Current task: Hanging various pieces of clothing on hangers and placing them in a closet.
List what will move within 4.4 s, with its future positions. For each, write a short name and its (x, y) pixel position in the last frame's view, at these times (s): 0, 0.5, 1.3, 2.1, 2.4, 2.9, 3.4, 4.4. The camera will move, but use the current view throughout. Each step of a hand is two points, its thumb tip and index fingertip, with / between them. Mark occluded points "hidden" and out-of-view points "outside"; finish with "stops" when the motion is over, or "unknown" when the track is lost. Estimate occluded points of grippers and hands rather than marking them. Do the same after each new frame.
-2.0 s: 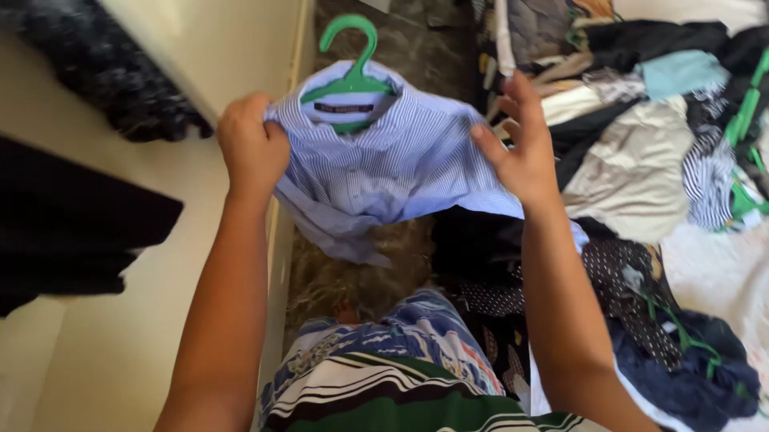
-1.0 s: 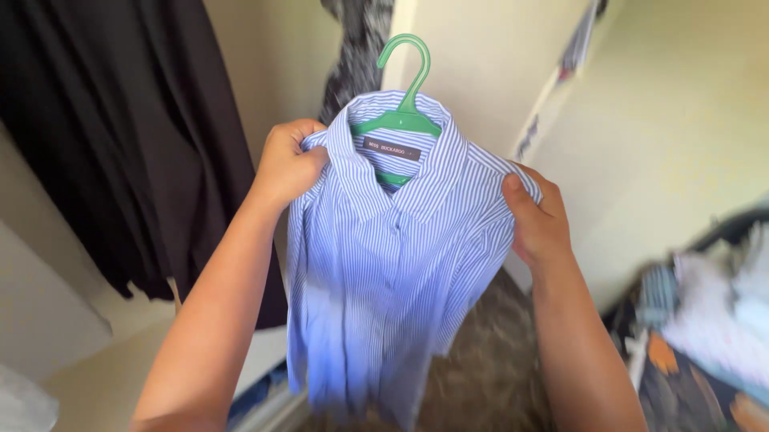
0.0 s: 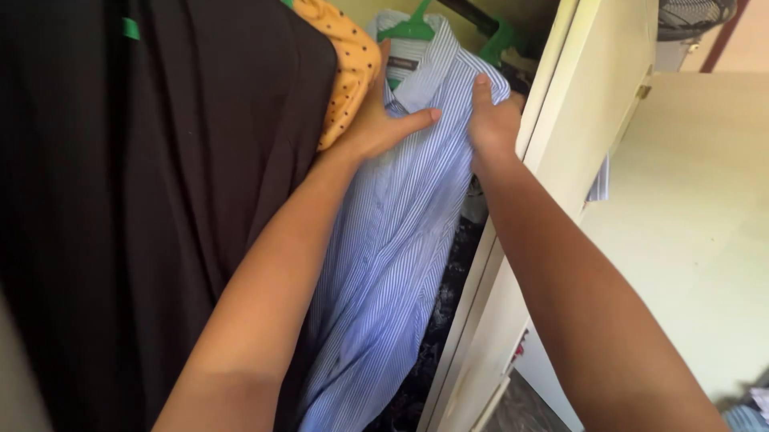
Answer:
blue striped shirt on green hanger: (390, 234) (404, 217) (368, 271) (370, 270) (365, 283) (357, 311) (338, 300) (338, 300)
left hand: (435, 110)/(378, 42) (454, 149)/(464, 62) (409, 260)/(418, 188) (381, 367)/(360, 298) (383, 355)/(348, 292) (346, 393)/(338, 323) (298, 386)/(273, 377) (324, 424)/outside
right hand: (483, 78)/(489, 91) (456, 178)/(459, 155) (403, 338)/(398, 308) (405, 348)/(397, 348) (345, 412)/(347, 413) outside outside outside

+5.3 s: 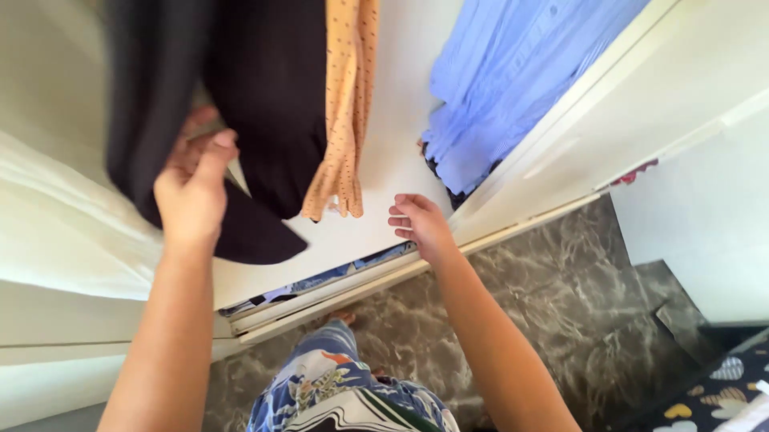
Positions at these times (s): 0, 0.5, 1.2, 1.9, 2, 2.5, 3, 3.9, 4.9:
orange dotted dress on green hanger: (346, 96) (346, 96) (299, 91) (395, 75) (392, 73) (418, 147) stops
long dark dress: (216, 96) (276, 27) outside outside outside (241, 152) stops
left hand: (232, 142)/(221, 119) (373, 99)/(373, 64) outside outside (344, 16)/outside (439, 181)/(437, 145) outside outside outside
right hand: (400, 202)/(397, 199) (394, 88)/(400, 54) outside outside outside (488, 115)/(527, 74) outside outside outside

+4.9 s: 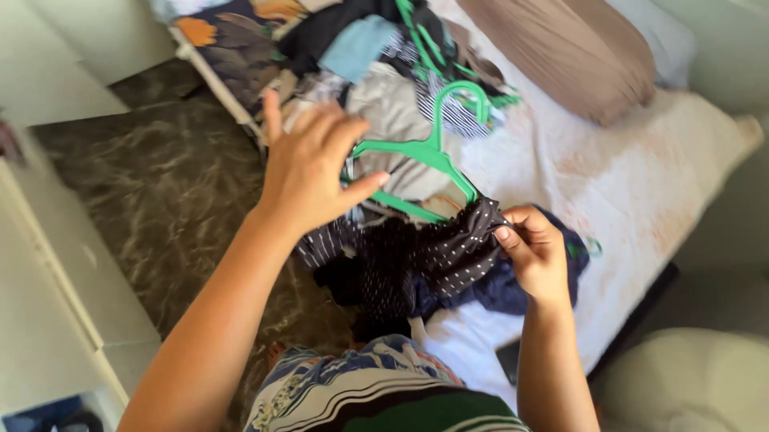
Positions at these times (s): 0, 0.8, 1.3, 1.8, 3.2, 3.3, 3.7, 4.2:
black white-dotted dress on green hanger: (415, 258) outside outside outside outside stops
left hand: (376, 170)/(359, 118) outside outside unknown
right hand: (498, 230)/(499, 224) (66, 183)/outside outside unknown

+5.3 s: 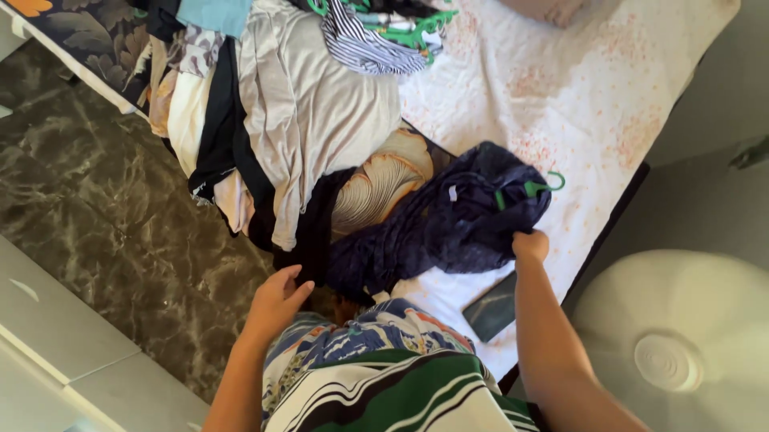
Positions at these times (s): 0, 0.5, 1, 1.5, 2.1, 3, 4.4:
navy lace garment on green hanger: (451, 222) (360, 239) (147, 398) outside outside outside outside
left hand: (310, 283)/(297, 266) (278, 227)/(227, 180) (72, 269)/(20, 264) outside outside outside outside
right hand: (516, 234)/(523, 232) (449, 220)/(446, 208) (313, 209)/(297, 185) outside outside outside outside

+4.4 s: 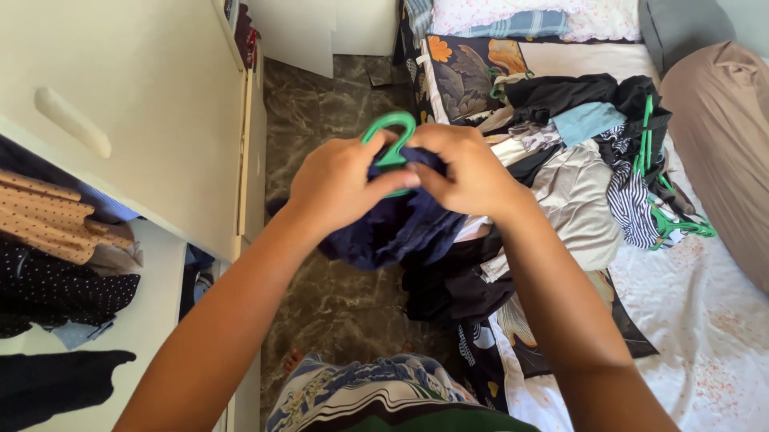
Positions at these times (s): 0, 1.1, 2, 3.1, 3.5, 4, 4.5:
navy lace garment on green hanger: (390, 228) (366, 193) (348, 191) (340, 172) (350, 189) (364, 193) (368, 191)
left hand: (414, 180)/(393, 148) (332, 150)/(283, 167) (349, 163)/(350, 111) (313, 138)/(312, 117) (283, 103)/(283, 121) (346, 165)/(337, 131) (245, 127)/(245, 124)
right hand: (415, 173)/(408, 152) (461, 94)/(456, 92) (442, 68)/(424, 78) (458, 129)/(449, 107) (424, 282)/(377, 230) (404, 168)/(410, 157) (439, 162)/(445, 155)

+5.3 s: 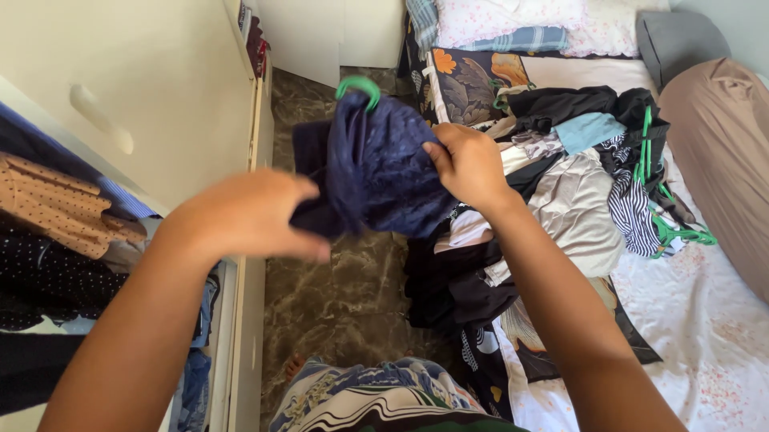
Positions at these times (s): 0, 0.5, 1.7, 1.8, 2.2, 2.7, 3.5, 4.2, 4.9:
navy lace garment on green hanger: (379, 168) (341, 184) outside outside outside outside hidden hidden hidden
black garment on green hanger: (583, 103) (583, 103) (583, 103) (583, 103) (583, 103) (583, 103) (583, 103) (583, 103) (698, 148)
left hand: (324, 265)/(314, 198) (340, 132)/(324, 99) unknown
right hand: (427, 146)/(434, 141) (409, 138)/(402, 119) unknown

